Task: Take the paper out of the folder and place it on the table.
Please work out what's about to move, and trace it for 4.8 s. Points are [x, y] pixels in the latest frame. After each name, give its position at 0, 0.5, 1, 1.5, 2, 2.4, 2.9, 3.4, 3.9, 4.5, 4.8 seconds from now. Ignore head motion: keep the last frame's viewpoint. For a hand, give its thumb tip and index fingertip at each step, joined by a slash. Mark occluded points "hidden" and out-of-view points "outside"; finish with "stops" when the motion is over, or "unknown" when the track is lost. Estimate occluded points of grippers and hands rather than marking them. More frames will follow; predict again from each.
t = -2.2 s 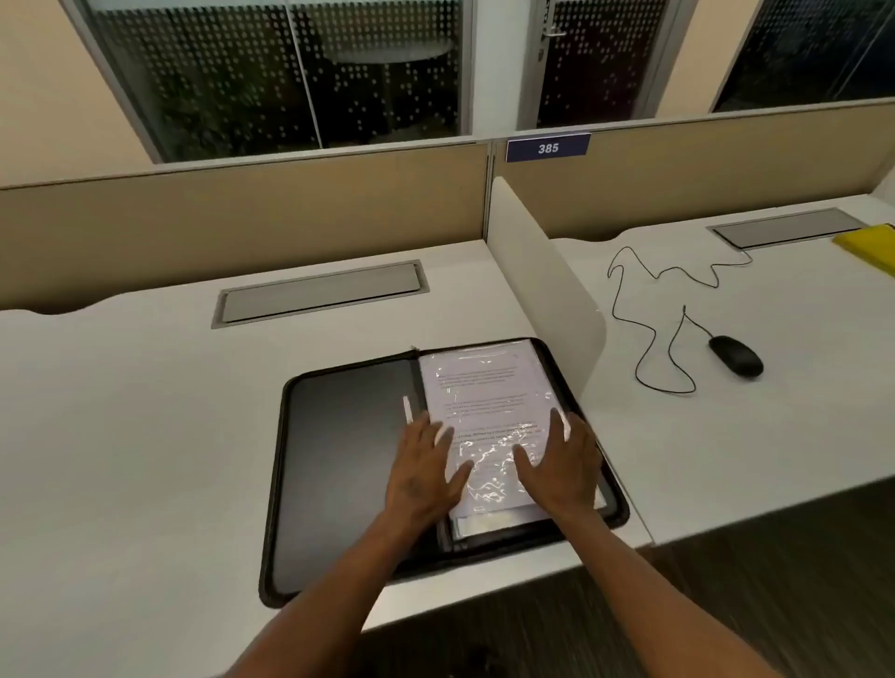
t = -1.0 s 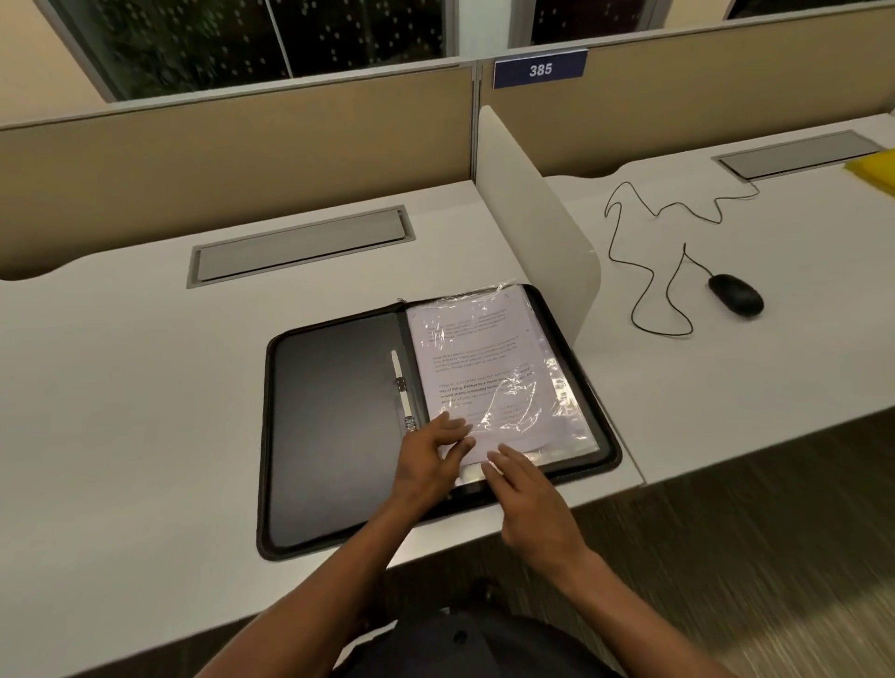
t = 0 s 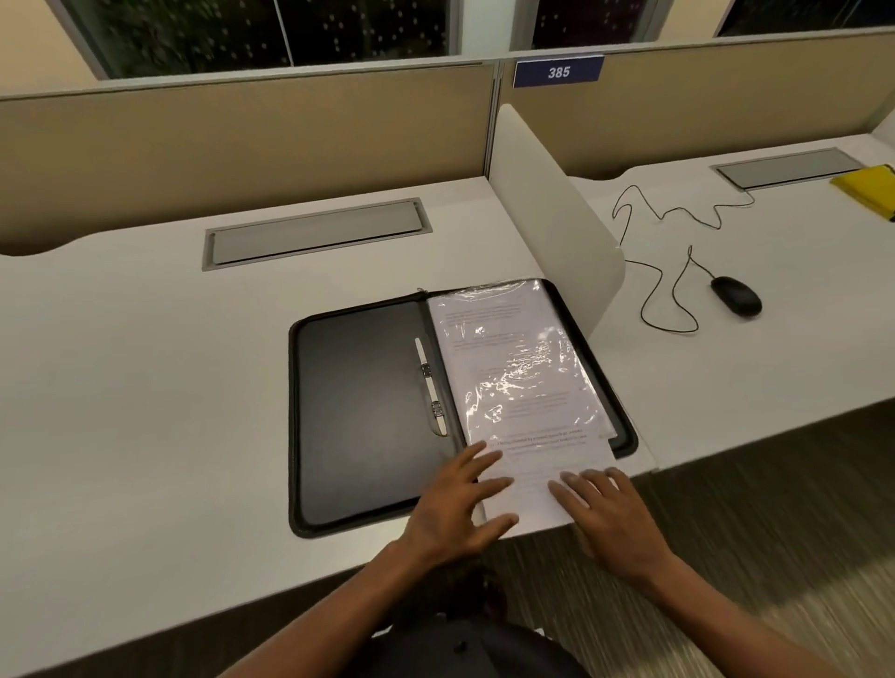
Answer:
printed paper sheet: [524, 426] [547, 488] [587, 547] [377, 469] [212, 442] [211, 433] stops
clear plastic sleeve: [515, 363] [515, 363] [515, 363] [515, 363] [515, 363] [515, 363] [515, 363] [512, 367] [376, 390] [382, 398] [382, 398]
left hand: [516, 513]/[511, 474] [484, 480]/[451, 451] [498, 492]/[496, 458] [279, 451]/[255, 423] [139, 484]/[140, 453] [171, 471]/[154, 455] [195, 469]/[179, 447] [493, 398]/[469, 371] [338, 425]/[294, 390] [555, 451]/[547, 426] [529, 441]/[532, 404]
right hand: [569, 537]/[560, 490] [609, 601]/[595, 588] [728, 451]/[675, 441] [436, 449]/[433, 436] [270, 441]/[284, 413] [272, 446]/[284, 429] [436, 422]/[477, 392] [481, 431]/[503, 391] [524, 434]/[527, 406] [566, 417]/[576, 416] [570, 401]/[579, 393]

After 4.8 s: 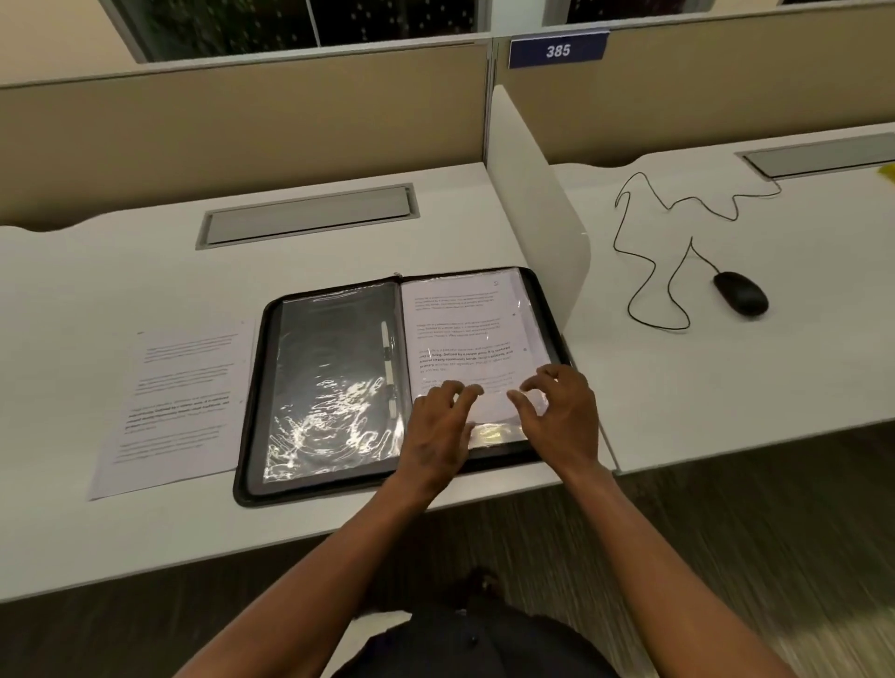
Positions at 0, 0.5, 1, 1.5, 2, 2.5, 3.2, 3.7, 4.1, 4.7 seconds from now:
printed paper sheet: [471, 350] [473, 350] [477, 373] [487, 424] [507, 481] [485, 500] [193, 397] [181, 400] stops
left hand: [473, 431]/[476, 392] [451, 403]/[458, 383] [472, 426]/[467, 392] [482, 527]/[496, 506] [451, 484]/[434, 456] [392, 507]/[392, 449] [129, 434]/[119, 405] [130, 440]/[114, 415] [124, 431]/[111, 409] [387, 401]/[383, 378]
right hand: [515, 392]/[527, 384] [504, 450]/[482, 394] [519, 451]/[518, 451] [540, 476]/[552, 457] [563, 524]/[559, 493] [542, 557]/[530, 463] [236, 403]/[252, 375] [212, 415]/[236, 382] [233, 403]/[255, 378] [475, 410]/[501, 387]

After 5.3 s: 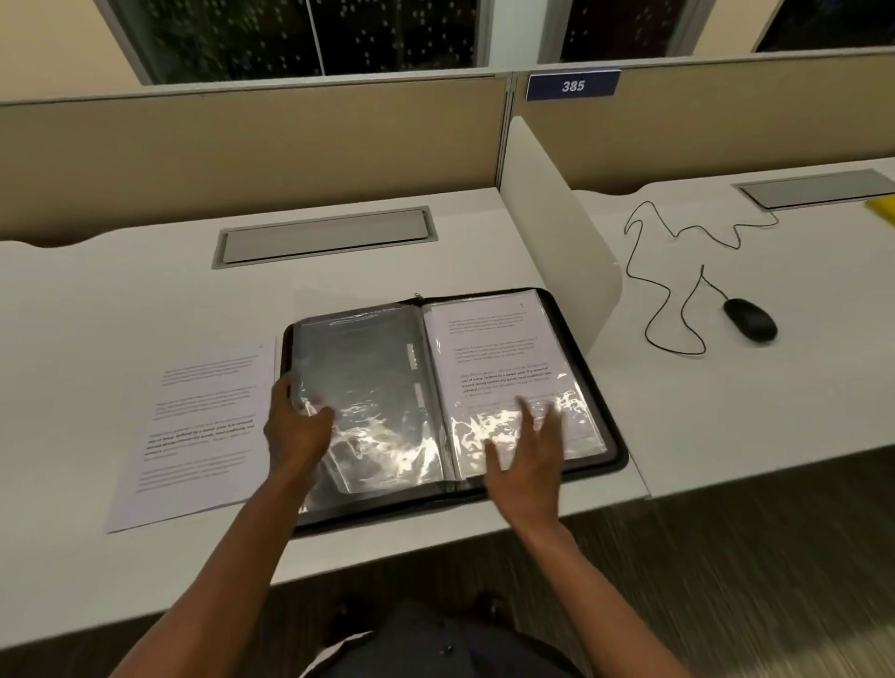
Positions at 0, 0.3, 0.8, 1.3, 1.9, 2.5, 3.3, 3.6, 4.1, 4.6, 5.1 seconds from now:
printed paper sheet: [506, 373] [506, 373] [506, 373] [506, 373] [508, 378] [529, 471] [590, 516] [537, 501] [246, 413] [205, 427] [202, 431]
clear plastic sleeve: [509, 380] [509, 380] [513, 378] [515, 377] [517, 381] [487, 373] stops
left hand: [329, 414]/[291, 377] [354, 413]/[336, 377] [534, 451]/[533, 425] [520, 437]/[521, 433] [514, 435]/[514, 434] [482, 509]/[461, 486] [497, 550]/[503, 514] [406, 498]/[423, 466] [169, 447]/[165, 422] [133, 445]/[134, 423] [140, 449]/[130, 431]
right hand: [497, 443]/[533, 403] [533, 449]/[561, 411] [565, 419]/[629, 385] [565, 444]/[588, 413] [550, 444]/[544, 426] [581, 569]/[573, 551] [677, 495]/[636, 461] [621, 453]/[593, 436] [313, 413]/[301, 395] [249, 431]/[256, 410] [268, 422]/[281, 401]

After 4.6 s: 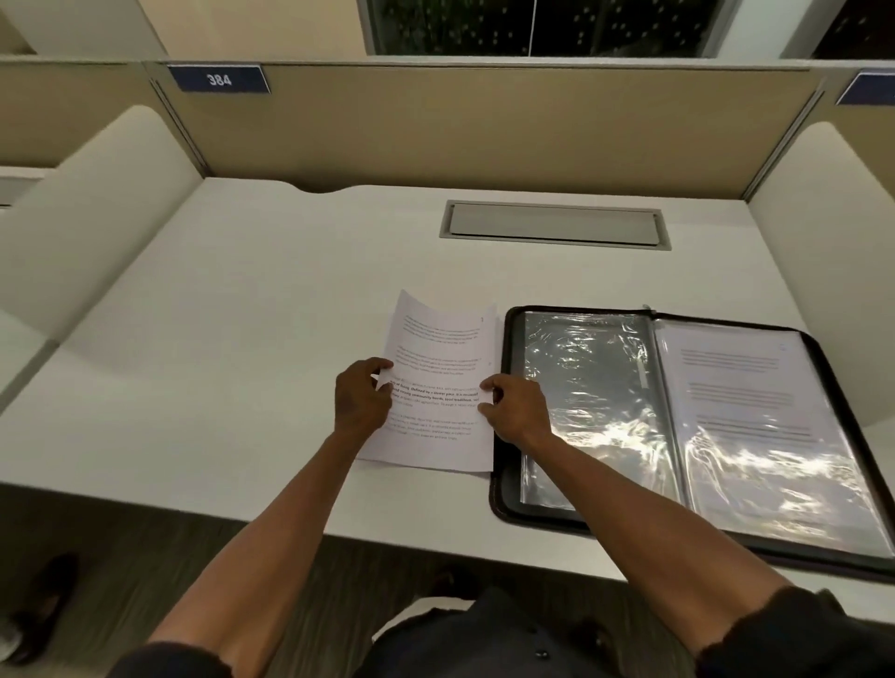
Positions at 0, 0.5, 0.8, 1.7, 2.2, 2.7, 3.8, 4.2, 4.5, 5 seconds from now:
printed paper sheet: [758, 426] [758, 426] [758, 426] [758, 426] [758, 426] [758, 426] [800, 468] [818, 559] [818, 597] outside
clear plastic sleeve: [762, 432] [762, 432] [762, 432] [627, 381] [599, 409] [591, 409] stops
clear plastic sleeve: hidden hidden hidden [791, 438] [791, 438] [771, 430] [767, 432] [758, 426] stops
left hand: [386, 388]/[388, 369] [392, 394]/[386, 376] [493, 440]/[490, 418] [652, 417]/[627, 389] [587, 448]/[552, 389] [801, 526]/[790, 484] [788, 522]/[771, 489] [750, 568]/[706, 539] [771, 616]/[722, 568] [810, 663]/[780, 617]
right hand: [480, 405]/[485, 386] [513, 405]/[523, 388] [719, 500]/[794, 494] [694, 492]/[707, 447] [787, 513]/[847, 484] [866, 488]/outside [833, 560]/[849, 566] outside outside outside

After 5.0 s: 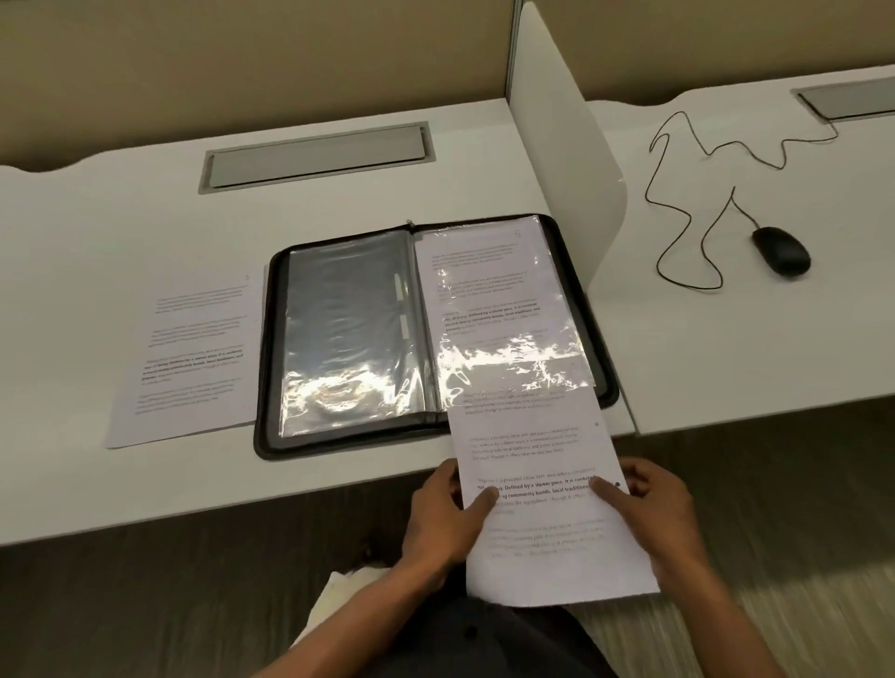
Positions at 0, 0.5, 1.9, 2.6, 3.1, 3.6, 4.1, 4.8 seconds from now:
printed paper sheet: [543, 489] [552, 501] [198, 358] stops
printed paper sheet: [495, 302] [495, 302] [495, 302] [495, 302] [495, 302] [495, 302] [495, 302] [484, 341]
clear plastic sleeve: [501, 310] [501, 310] [501, 310] [475, 311] [350, 331] stops
left hand: [497, 492]/[483, 464] [477, 480]/[476, 445] [149, 377]/[115, 353] [402, 328]/[382, 302] [311, 362]/[256, 325] [508, 393]/[498, 360] [495, 363]/[494, 347] [469, 375]/[460, 353]
right hand: [594, 488]/[610, 463] [634, 506]/[632, 441] [292, 337]/[316, 320] [418, 368]/[437, 323] [513, 376]/[549, 330] [532, 376]/[547, 337] [522, 394]/[519, 364] [529, 406]/[525, 407]

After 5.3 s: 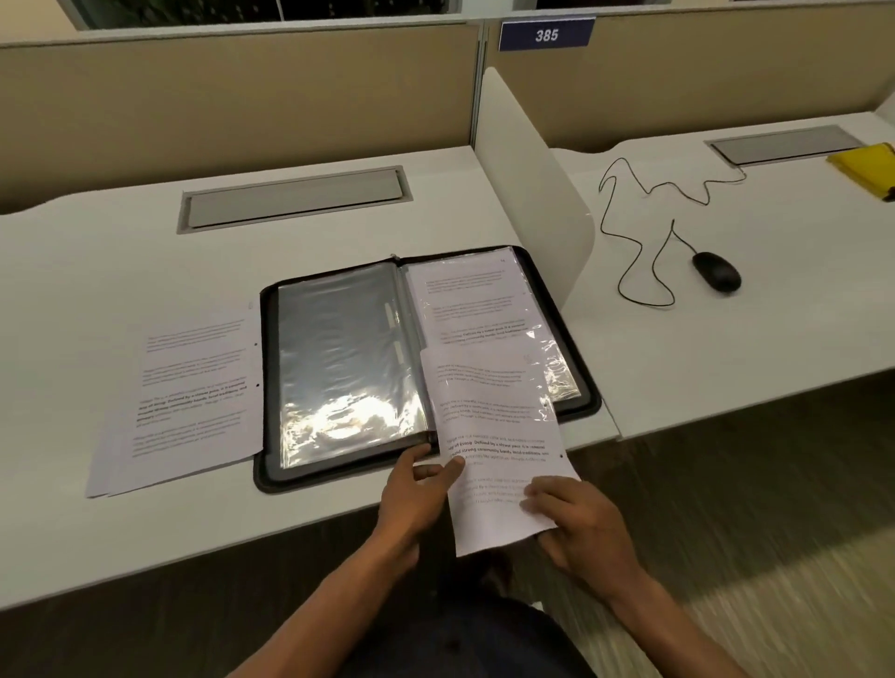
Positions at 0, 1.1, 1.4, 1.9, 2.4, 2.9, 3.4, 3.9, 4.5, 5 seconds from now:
printed paper sheet: [496, 442] [550, 511] [402, 419] [228, 381] [200, 387] stops
clear plastic sleeve: [488, 333] [488, 333] [488, 333] [488, 333] [488, 333] [488, 333] [470, 325] [366, 325] [357, 358] [357, 358]
left hand: [460, 458]/[434, 447] [466, 504]/[461, 456] [328, 439]/[315, 404] [154, 414]/[124, 378] [147, 430]/[134, 400] [226, 454]/[201, 428] [422, 363]/[406, 338] [324, 375]/[292, 334] [449, 402]/[429, 363] [508, 384]/[505, 373]
right hand: [533, 532]/[528, 506] [610, 503]/[601, 471] [454, 431]/[457, 404] [268, 378]/[282, 365] [240, 385]/[244, 369] [478, 396]/[526, 369] [438, 384]/[457, 347] [485, 389]/[508, 356] [510, 384]/[518, 350] [536, 371]/[568, 326]

